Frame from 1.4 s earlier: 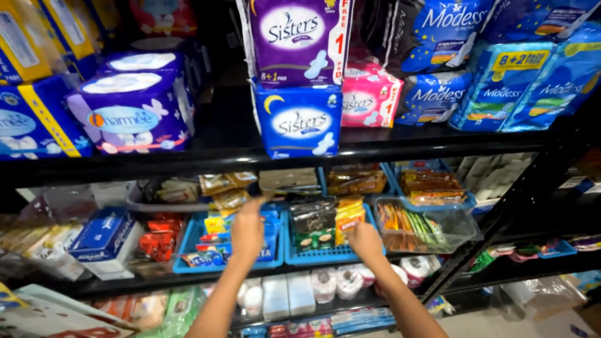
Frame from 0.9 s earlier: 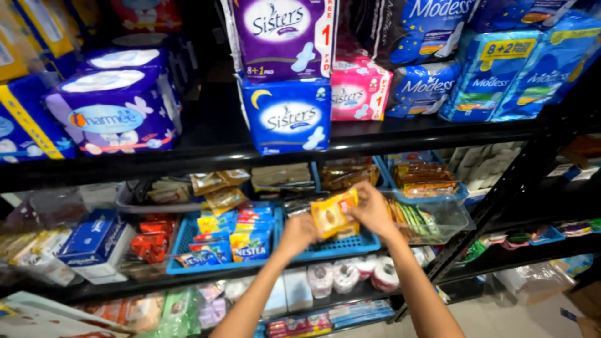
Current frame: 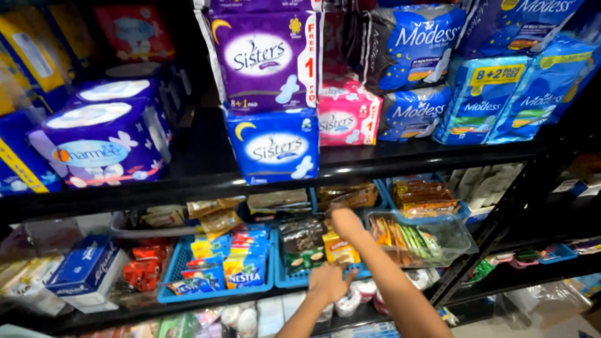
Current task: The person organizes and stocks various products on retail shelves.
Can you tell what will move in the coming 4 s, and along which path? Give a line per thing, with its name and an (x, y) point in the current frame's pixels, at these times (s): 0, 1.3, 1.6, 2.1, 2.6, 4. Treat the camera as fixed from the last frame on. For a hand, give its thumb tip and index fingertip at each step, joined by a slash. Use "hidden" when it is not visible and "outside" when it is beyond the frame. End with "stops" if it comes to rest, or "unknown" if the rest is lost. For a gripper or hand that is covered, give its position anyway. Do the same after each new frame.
yellow Kopiko coffee sachet: (340, 248) (343, 232) (350, 243) (350, 243) (350, 243) hidden
yellow-gold coffee sachet: (219, 223) (219, 223) (232, 219) (236, 220) (288, 233) (340, 237)
left hand: (357, 272)/(348, 263) (313, 265)/(304, 266) (229, 220)/(226, 216) (235, 204)/(233, 191) (270, 236)/(273, 230) (339, 254)/(327, 240)
right hand: (330, 223)/(328, 220) (335, 250)/(335, 245) (307, 258)/(304, 255) (295, 264)/(293, 262) (303, 251)/(311, 219) (344, 235)/(352, 225)

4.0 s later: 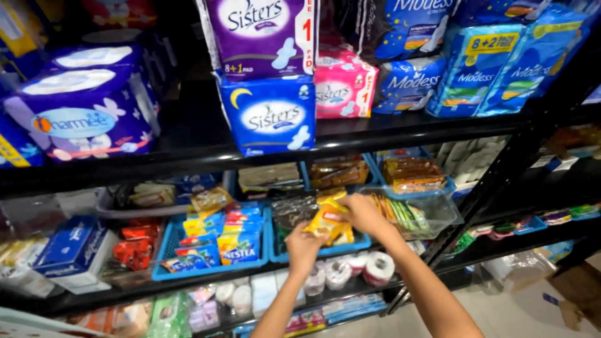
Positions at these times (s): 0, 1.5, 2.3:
gold and yellow coffee sachet: (211, 201) (339, 227) (333, 224)
left hand: (326, 235)/(314, 222) (307, 237)/(304, 227) (332, 242)/(321, 241)
right hand: (331, 217)/(339, 207) (355, 221)/(349, 213) (330, 257)/(338, 241)

